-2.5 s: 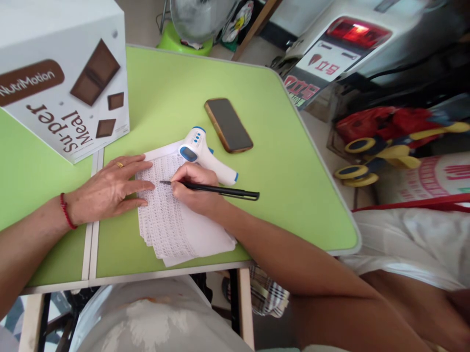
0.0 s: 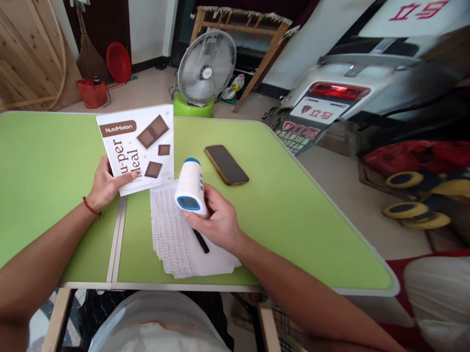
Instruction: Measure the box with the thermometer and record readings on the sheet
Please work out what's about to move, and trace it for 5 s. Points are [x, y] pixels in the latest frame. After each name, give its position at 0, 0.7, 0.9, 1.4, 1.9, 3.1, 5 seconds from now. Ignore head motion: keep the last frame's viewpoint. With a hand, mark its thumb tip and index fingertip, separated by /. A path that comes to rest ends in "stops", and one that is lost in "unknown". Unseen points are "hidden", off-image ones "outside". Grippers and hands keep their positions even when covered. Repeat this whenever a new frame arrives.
white Super Meal cardboard box: [138, 149] [154, 162] [154, 162] [155, 162] [155, 162] [154, 161] [135, 145]
white and blue infrared thermometer: [191, 191] [176, 203] [176, 205] [177, 205] [177, 205] [177, 205] [202, 184]
black pen: [198, 236] [198, 236] hidden hidden hidden hidden [196, 217]
left hand: [136, 176]/[126, 158] [152, 189]/[146, 172] [152, 191]/[148, 173] [154, 191]/[150, 175] [154, 191]/[150, 175] [154, 191]/[149, 175] [144, 194]/[146, 174]
right hand: [184, 212]/[187, 191] [167, 220]/[169, 214] [166, 221]/[169, 219] [166, 221]/[169, 219] [166, 220]/[171, 221] [165, 221]/[170, 221] [191, 202]/[181, 201]

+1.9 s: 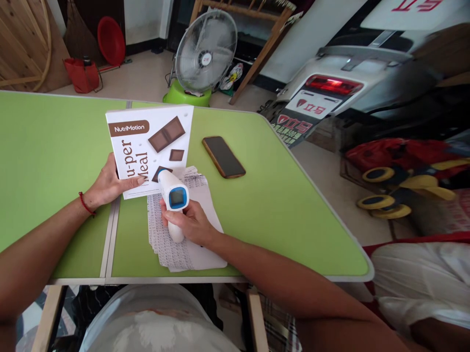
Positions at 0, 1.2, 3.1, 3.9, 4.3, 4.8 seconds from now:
white Super Meal cardboard box: [150, 151] [149, 150] [128, 132] stops
white and blue infrared thermometer: [173, 198] [173, 197] [199, 176] stops
black pen: hidden hidden [192, 209] [211, 206] [213, 198] [208, 200]
left hand: [149, 183]/[145, 166] [149, 183]/[143, 165] [138, 186]/[140, 164] [161, 219]/[164, 208] stops
right hand: [161, 214]/[166, 215] [161, 214]/[165, 214] [187, 194]/[177, 193] [177, 196]/[176, 193] [179, 196]/[180, 198] [176, 196]/[176, 199]

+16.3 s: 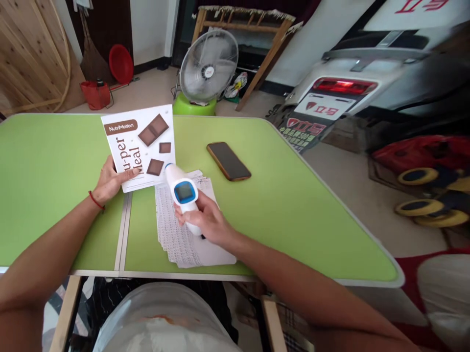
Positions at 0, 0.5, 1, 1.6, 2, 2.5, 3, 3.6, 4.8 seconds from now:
white Super Meal cardboard box: [140, 147] [153, 156] [156, 158] [159, 159] [159, 160] [159, 159] [159, 159] [160, 159] [128, 143]
white and blue infrared thermometer: [183, 193] [177, 197] [173, 202] [177, 202] [178, 203] [177, 202] [178, 202] [178, 202] [203, 177]
left hand: [140, 173]/[129, 156] [149, 180]/[140, 164] [150, 182]/[140, 165] [151, 184]/[142, 167] [152, 184]/[142, 167] [152, 183]/[143, 167] [152, 184]/[143, 167] [153, 184]/[143, 167] [132, 168]/[114, 151]
right hand: [179, 212]/[179, 199] [168, 213]/[172, 211] [163, 221]/[169, 213] [168, 218]/[169, 220] [168, 219]/[169, 220] [168, 219]/[170, 221] [168, 219]/[170, 222] [168, 219]/[171, 220] [200, 188]/[208, 187]

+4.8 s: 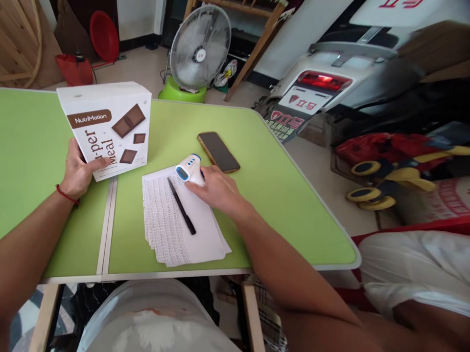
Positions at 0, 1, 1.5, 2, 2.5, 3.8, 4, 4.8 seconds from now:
black pen: [182, 206] [183, 198] [187, 196] [208, 197] [206, 195] [202, 197] stops
right hand: [188, 182]/[196, 180] [182, 187]/[166, 181] [176, 196]/[176, 175] [171, 194]/[170, 191] [174, 192]/[174, 196] stops

